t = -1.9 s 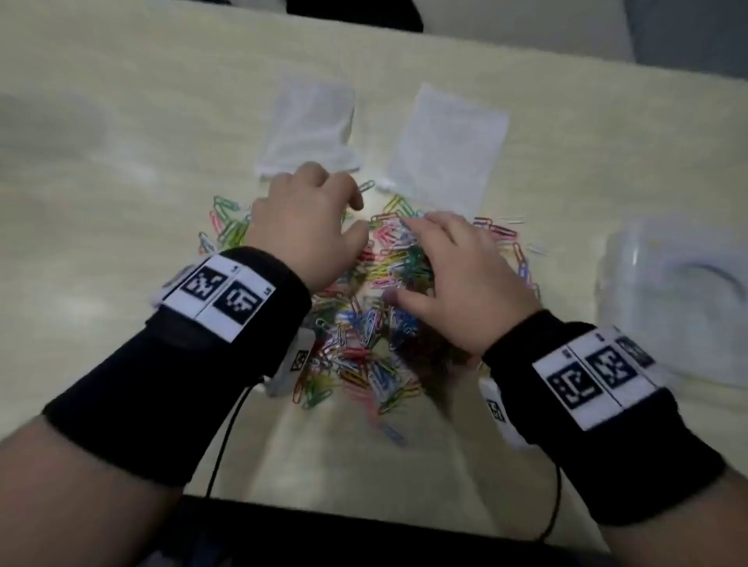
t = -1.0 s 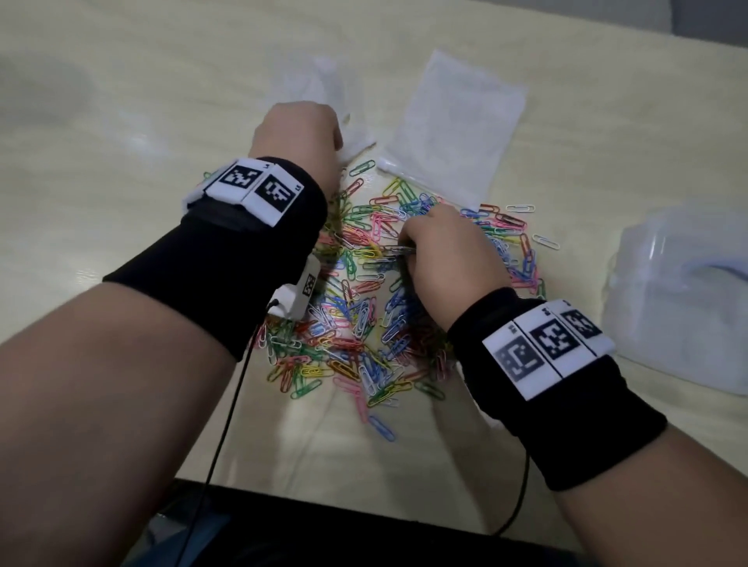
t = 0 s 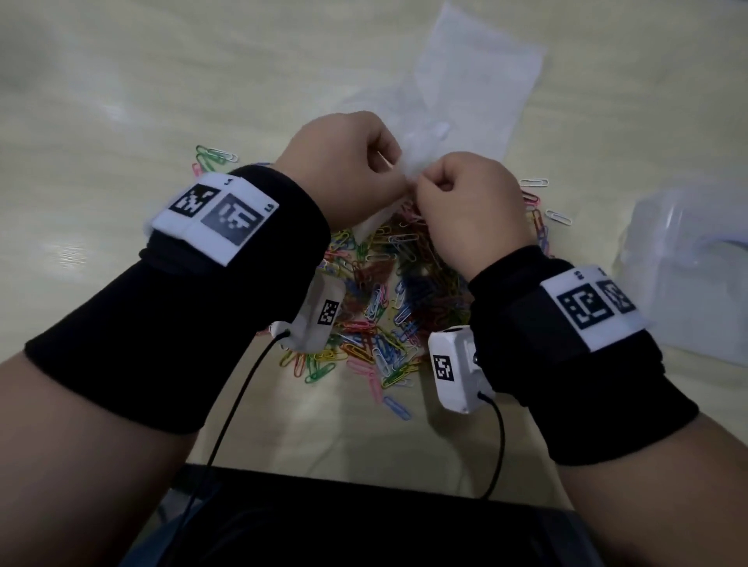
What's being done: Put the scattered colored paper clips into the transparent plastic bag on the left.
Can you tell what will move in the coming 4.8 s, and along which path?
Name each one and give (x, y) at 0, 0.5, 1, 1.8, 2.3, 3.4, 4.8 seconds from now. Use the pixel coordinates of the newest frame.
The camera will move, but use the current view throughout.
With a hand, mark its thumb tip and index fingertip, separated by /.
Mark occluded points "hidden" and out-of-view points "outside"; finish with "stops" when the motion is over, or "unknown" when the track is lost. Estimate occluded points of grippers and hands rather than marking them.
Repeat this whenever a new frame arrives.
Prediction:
small translucent zip bag: (392, 134) (385, 161) (396, 159) (402, 181) (407, 184) (440, 209) (435, 209)
colored paper clips: (380, 275) (380, 275) (473, 204) (456, 217) (456, 228) (406, 294) (474, 244)
left hand: (402, 170)/(396, 161) (388, 170)/(389, 177) (393, 163)/(390, 182) (419, 192)/(427, 208) (425, 203)/(435, 224) (413, 213)/(420, 203) (448, 240)/(446, 233)
right hand: (418, 173)/(424, 200) (399, 254)/(420, 201) (452, 204)/(447, 196) (436, 231)/(428, 225) (444, 251)/(427, 228) (453, 216)/(471, 224) (464, 239)/(462, 229)

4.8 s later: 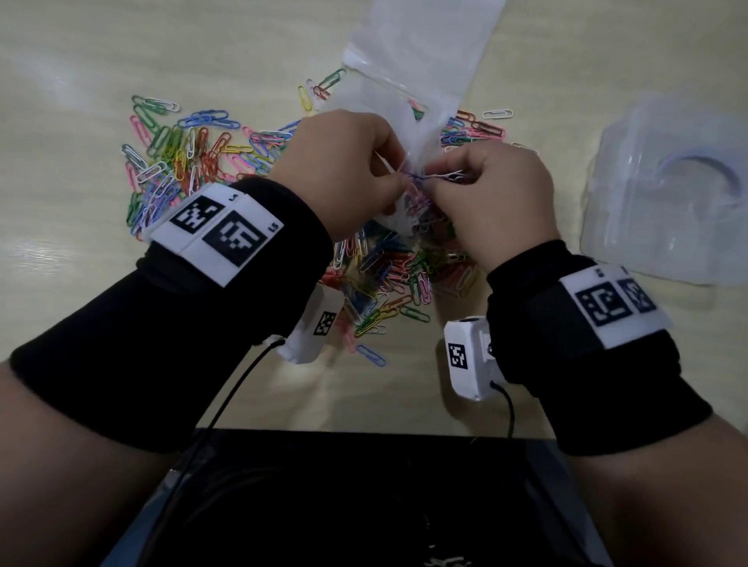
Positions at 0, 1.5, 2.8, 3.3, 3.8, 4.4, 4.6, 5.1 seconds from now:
small translucent zip bag: (380, 129) (377, 144) (364, 138) (362, 137) stops
colored paper clips: (435, 178) (369, 233) (426, 181) (419, 194) (365, 242) (441, 178) (426, 169) (405, 191)
left hand: (406, 174)/(405, 168) (396, 173)/(388, 174) (400, 179)/(398, 172) (409, 177)/(404, 176) (388, 168)/(386, 170) (389, 170)/(384, 170) (389, 166)/(387, 172) (391, 171)/(389, 176)
right hand: (424, 174)/(422, 163) (385, 288)/(455, 170) (401, 176)/(408, 176) (439, 195)/(428, 160) (378, 247)/(415, 171) (429, 182)/(432, 169) (415, 171)/(420, 159) (434, 188)/(398, 160)

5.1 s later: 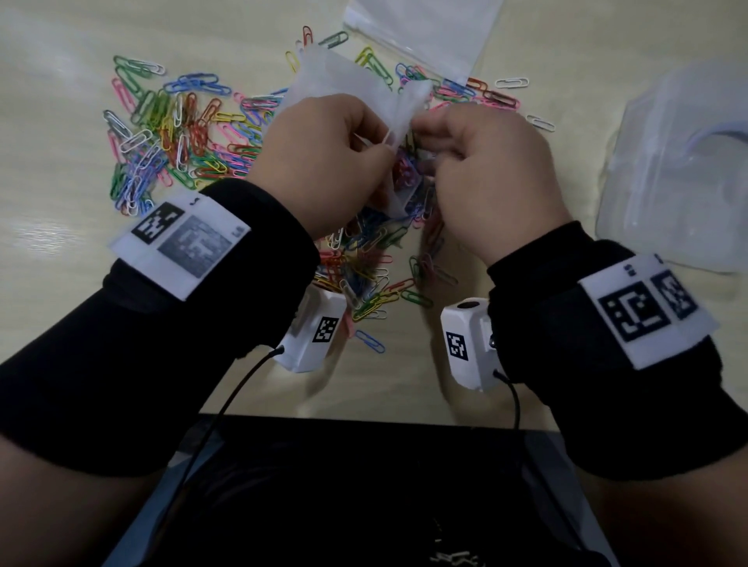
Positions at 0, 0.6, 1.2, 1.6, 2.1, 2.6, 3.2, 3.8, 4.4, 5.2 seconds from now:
small translucent zip bag: (356, 103) (338, 100) (338, 94) (363, 88) (416, 79) (330, 77) (340, 119) (340, 124) (316, 128) (328, 125)
colored paper clips: (409, 164) (413, 182) (425, 112) (354, 215) (354, 215) (354, 215) (369, 207) (429, 130) (397, 155) (418, 149)
left hand: (394, 141)/(392, 148) (361, 133)/(364, 144) (384, 128)/(376, 134) (391, 101)/(393, 114) (370, 79)/(367, 91) (258, 31)/(247, 33) (314, 110)/(308, 119) (342, 129)/(333, 143) (381, 146)/(367, 160) (373, 147)/(368, 158)
right hand: (441, 161)/(403, 130) (395, 203)/(417, 138) (413, 115)/(416, 107) (431, 91)/(416, 85) (471, 78)/(505, 130) (414, 47)/(413, 120) (350, 237)/(363, 143) (419, 125)/(419, 114) (394, 150)/(395, 143) (438, 146)/(430, 113)

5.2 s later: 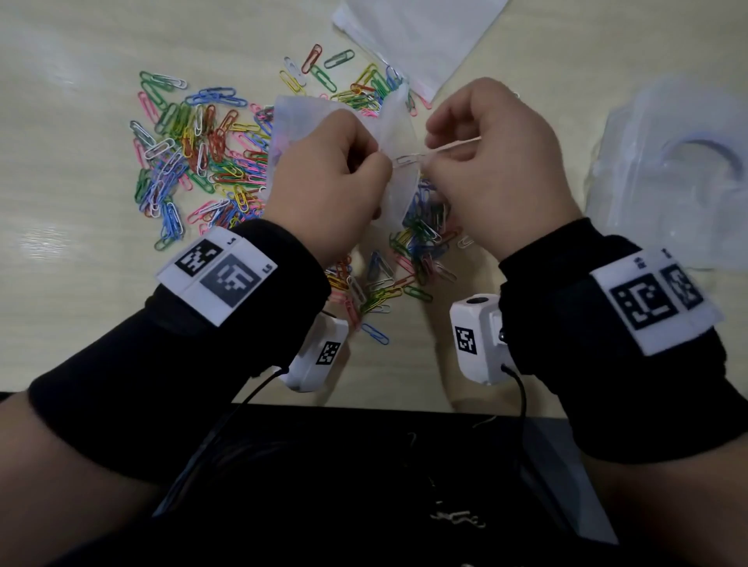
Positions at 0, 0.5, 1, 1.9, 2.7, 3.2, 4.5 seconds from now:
colored paper clips: (421, 155) (430, 209) (451, 187) (417, 180) (431, 161) (237, 170) (414, 200)
left hand: (380, 154)/(375, 163) (385, 174)/(380, 182) (396, 163)/(387, 170) (398, 162)/(391, 169) (393, 159)/(390, 166) (385, 167)/(382, 175) (371, 158)/(369, 168)
right hand: (438, 153)/(431, 124) (402, 228)/(445, 160) (449, 179)/(439, 167) (445, 165)/(422, 149) (438, 163)/(433, 146) (490, 129)/(497, 97) (417, 198)/(412, 185)

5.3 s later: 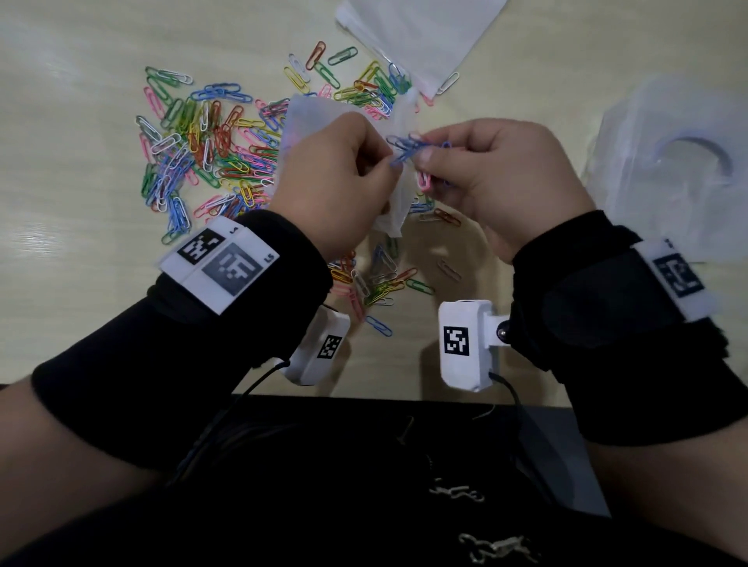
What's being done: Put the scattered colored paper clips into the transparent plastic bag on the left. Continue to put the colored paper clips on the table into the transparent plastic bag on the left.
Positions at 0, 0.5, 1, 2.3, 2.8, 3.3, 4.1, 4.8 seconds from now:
small translucent zip bag: (341, 134) (341, 137) (342, 132) (349, 140) (279, 66) (7, 80) (37, 128) (30, 135)
colored paper clips: (418, 154) (415, 155) (238, 178) stops
left hand: (397, 153)/(387, 163) (401, 155)/(389, 165) (382, 154)/(377, 163) (355, 159)/(360, 175) (282, 92)/(278, 91) (59, 101)/(77, 109) (27, 123)/(21, 128) (59, 134)/(58, 145)
right hand: (419, 152)/(419, 143) (418, 156)/(409, 131) (494, 135)/(520, 111) (406, 194)/(402, 134) (287, 131)/(277, 90) (92, 128)/(81, 134) (140, 136)/(135, 77) (198, 187)/(197, 177)

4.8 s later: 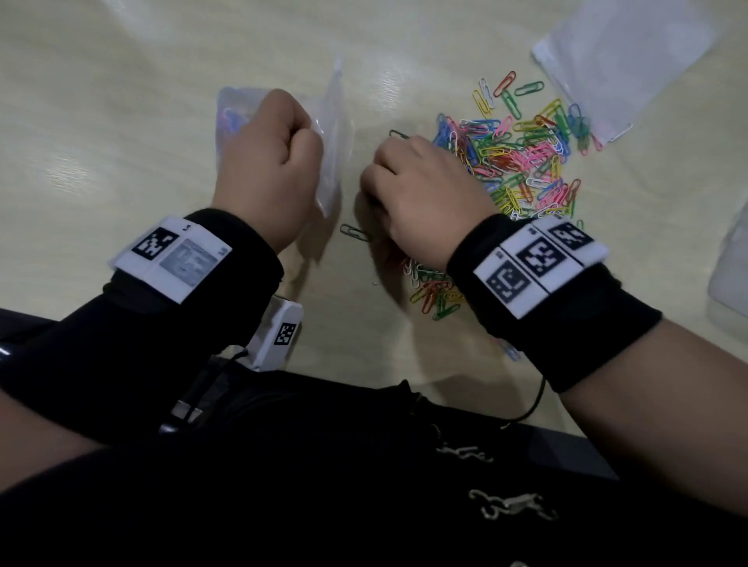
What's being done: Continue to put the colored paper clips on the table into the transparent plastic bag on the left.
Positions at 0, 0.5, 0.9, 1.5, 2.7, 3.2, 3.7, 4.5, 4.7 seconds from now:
small translucent zip bag: (280, 131) (311, 139) (323, 136) (389, 148) (444, 154) (435, 154) (409, 144) stops
colored paper clips: (497, 187) (497, 187) (497, 187) (472, 188) (504, 187) (489, 165) (528, 193) (532, 185) (553, 171)
left hand: (296, 132)/(307, 146) (332, 141)/(343, 154) (339, 138)/(351, 155) (427, 151)/(423, 164) (502, 157)/(502, 169) (451, 133)/(458, 151) (423, 125)/(430, 146) (470, 141)/(462, 156) (472, 141)/(463, 153)
right hand: (380, 194)/(373, 182) (403, 221)/(388, 210) (366, 248)/(351, 242) (467, 204)/(478, 149) (504, 162)/(511, 169) (524, 157)/(517, 143) (471, 274)/(445, 272) (514, 181)/(520, 159) (529, 168)/(537, 157)

